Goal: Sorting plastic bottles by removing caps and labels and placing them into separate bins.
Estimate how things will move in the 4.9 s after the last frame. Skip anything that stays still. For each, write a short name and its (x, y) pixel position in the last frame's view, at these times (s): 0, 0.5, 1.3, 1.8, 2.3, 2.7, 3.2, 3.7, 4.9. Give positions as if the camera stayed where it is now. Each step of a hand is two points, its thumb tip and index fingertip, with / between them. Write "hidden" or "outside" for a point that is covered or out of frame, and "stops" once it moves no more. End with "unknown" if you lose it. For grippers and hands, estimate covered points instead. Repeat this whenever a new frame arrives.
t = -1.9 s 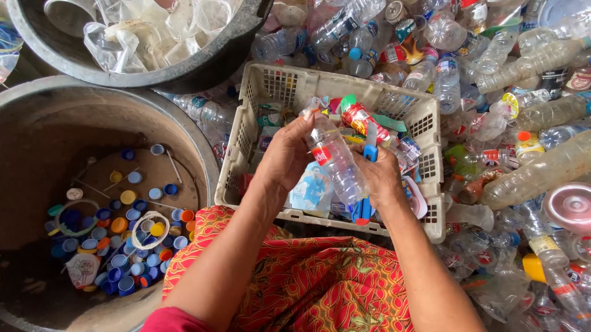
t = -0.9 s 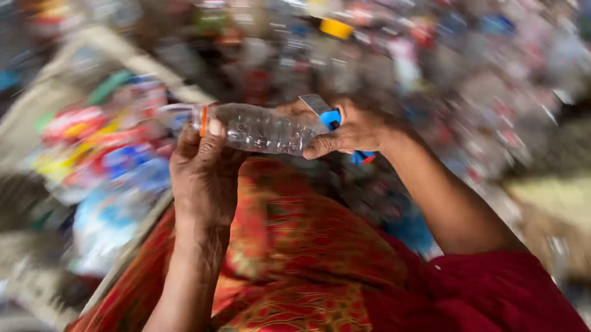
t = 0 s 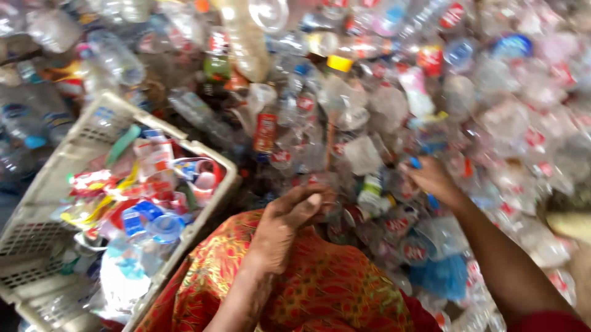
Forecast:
blue utility knife: (422, 177) (322, 88) (85, 192) outside outside outside outside outside (91, 225)
small clear bottle with purple-blue neck ring: hidden (314, 104) (142, 208) (86, 244) (113, 284) outside outside outside (147, 238)
dark blue bottle label: hidden hidden (131, 202) (103, 242) (123, 251) (119, 302) outside outside hidden
left hand: (314, 201)/(327, 192) (186, 212)/(201, 202) (75, 245)/(59, 233) (53, 288)/outside outside outside outside outside outside/(2, 300)
right hand: (405, 169)/(411, 180) (324, 100)/(336, 105) (30, 198)/(97, 216) outside/(1, 261) outside outside outside outside (83, 242)/(91, 241)

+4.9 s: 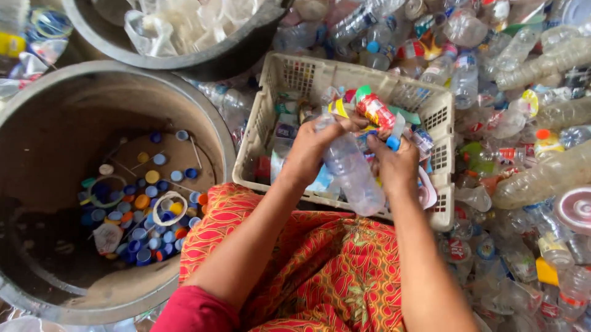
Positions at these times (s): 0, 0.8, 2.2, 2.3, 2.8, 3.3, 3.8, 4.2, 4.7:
blue utility knife: (394, 143) (224, 202) (470, 318) outside outside outside outside (487, 279) (369, 148)
small clear bottle with purple-blue neck ring: (351, 168) (191, 169) (431, 243) (447, 291) outside hidden hidden hidden hidden
wide clear bottle with blue neck ring: hidden hidden hidden hidden hidden hidden (517, 217) (469, 225) (315, 133)
blue bottle cap: hidden hidden hidden hidden hidden hidden hidden (475, 175) (297, 93)
light blue bottle label: hidden hidden hidden hidden hidden hidden hidden (471, 215) (312, 127)
left hand: (357, 122)/(357, 121) (98, 233)/(119, 209) (461, 265)/(438, 237) outside/(481, 292) outside (478, 275)/(482, 272) (372, 196)/(378, 203) (421, 211)/(420, 196) (315, 101)/(313, 91)
right hand: (371, 139)/(377, 146) (196, 201)/(173, 166) (426, 304)/(457, 276) outside/(471, 326) outside outside (495, 225)/(502, 242) (482, 263)/(482, 270) (363, 149)/(362, 148)

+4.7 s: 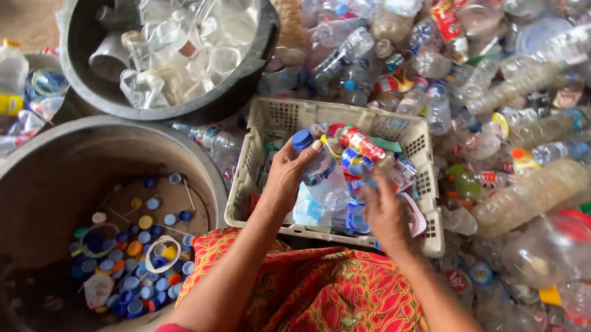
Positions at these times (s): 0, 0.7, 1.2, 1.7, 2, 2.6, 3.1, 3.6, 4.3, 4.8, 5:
blue utility knife: (371, 183) (333, 186) (362, 175) (418, 169) (375, 163) (367, 164) (378, 173) (174, 173) (251, 187) (458, 242) outside
wide clear bottle with blue neck ring: (320, 173) (303, 163) (326, 177) (276, 149) (308, 159) (334, 173) (330, 166) (231, 216) (225, 212) (419, 215) (521, 315)
blue bottle cap: (302, 139) (284, 128) (306, 130) (257, 119) (318, 147) (335, 152) (352, 158) (125, 172) hidden hidden hidden
light blue bottle label: (318, 169) (300, 157) (322, 168) (402, 158) hidden hidden hidden hidden hidden hidden hidden
left hand: (320, 146)/(316, 135) (299, 132)/(297, 128) (315, 132)/(322, 133) (275, 120)/(267, 117) (327, 161)/(316, 139) (340, 191)/(333, 157) (337, 182)/(324, 156) (187, 206)/(206, 205) (208, 204)/(198, 185) (426, 199)/(414, 189) (571, 320)/(516, 304)
right hand: (365, 184)/(365, 182) (329, 190)/(328, 189) (344, 167)/(348, 170) (406, 158)/(413, 156) (357, 151)/(372, 170) (341, 160)/(350, 169) (357, 167)/(351, 151) (133, 178)/(128, 163) (222, 198)/(228, 180) (414, 230)/(430, 219) (496, 320)/(519, 327)

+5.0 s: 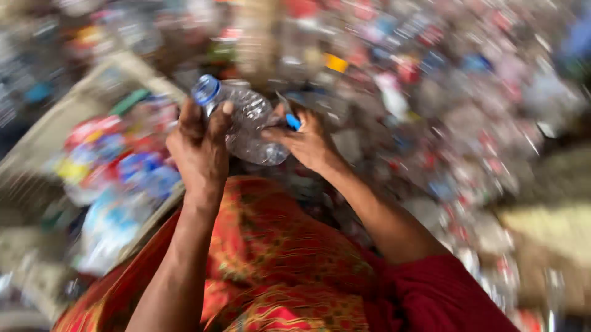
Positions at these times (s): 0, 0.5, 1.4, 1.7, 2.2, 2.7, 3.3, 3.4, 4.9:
blue utility knife: (292, 120) outside (445, 100) (393, 124) (355, 169) (223, 107) outside outside (12, 235)
wide clear bottle with blue neck ring: (245, 122) outside hidden hidden hidden hidden hidden hidden hidden
short bluish bottle: hidden hidden hidden (397, 82) (316, 137) (201, 148) (17, 234) (4, 240) outside
white bottle cap: hidden hidden hidden (386, 77) (313, 122) (227, 140) (91, 168) (74, 171) outside
green bottle label: hidden hidden hidden (394, 82) hidden hidden hidden hidden outside
left hand: (237, 99)/(217, 126) (475, 324)/(496, 307) (296, 139)/(305, 141) (305, 137)/(313, 138) (337, 137)/(312, 118) (226, 162)/(177, 123) (40, 231)/outside (15, 244)/outside outside
right hand: (258, 136)/(270, 123) outside (419, 72)/(422, 53) (401, 89)/(411, 80) (333, 162)/(332, 154) (197, 121)/(212, 114) outside/(4, 208) outside outside

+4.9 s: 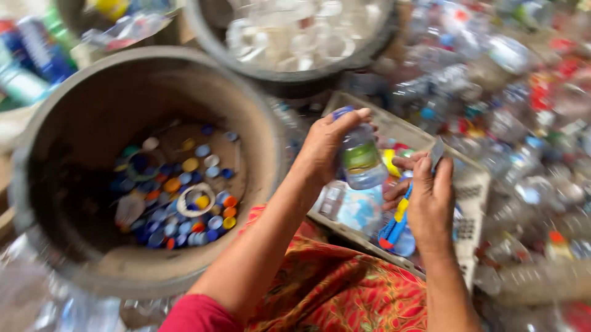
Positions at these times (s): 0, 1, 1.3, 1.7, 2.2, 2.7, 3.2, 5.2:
blue utility knife: (406, 203) (404, 193) (431, 207) (417, 225) (466, 232) (362, 162) (236, 208) outside
short bluish bottle: (359, 152) (387, 173) (387, 182) (398, 194) (360, 147) (277, 186) (143, 266) outside
green bottle label: (361, 157) (388, 181) (387, 189) (393, 199) (526, 218) (331, 152) hidden hidden
left hand: (369, 114)/(363, 118) (403, 154)/(398, 152) (403, 159)/(398, 157) (418, 158)/(416, 160) (355, 121)/(355, 120) (277, 162)/(282, 154) (106, 252)/(127, 234) unknown
right hand: (430, 159)/(416, 158) (402, 194)/(405, 172) (429, 192)/(422, 184) (415, 194)/(416, 197) (486, 205)/(505, 214) (351, 161)/(345, 153) (221, 238)/(195, 200) outside

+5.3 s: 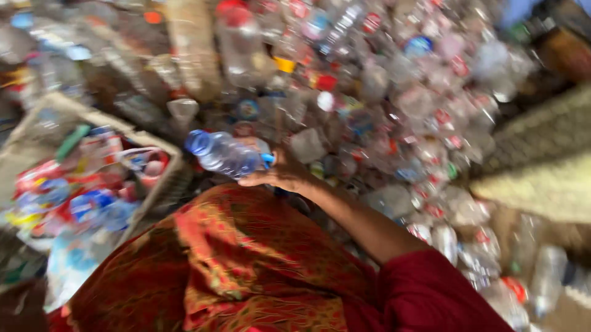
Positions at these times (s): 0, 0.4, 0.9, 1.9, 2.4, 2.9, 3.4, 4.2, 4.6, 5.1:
blue utility knife: (268, 160) (416, 294) (372, 211) (287, 50) (73, 216) outside outside outside (6, 237) (64, 188)
short bluish bottle: (224, 155) (400, 245) hidden hidden hidden hidden hidden hidden hidden hidden
slim clear bottle with orange neck: hidden (348, 61) (306, 50) (240, 32) outside outside outside outside outside outside
red-orange bottle label: hidden (355, 66) (309, 58) (237, 45) outside outside outside outside outside outside
left hand: (79, 271)/(66, 252) (405, 258)/(412, 235) (326, 223)/(337, 208) (146, 177)/(161, 173) outside/(7, 218) outside outside outside outside outside
right hand: (247, 183)/(239, 146) (398, 274)/(402, 250) (393, 237)/(395, 240) (263, 42)/(269, 23) (58, 247)/(26, 238) outside outside outside outside (64, 197)/(54, 196)

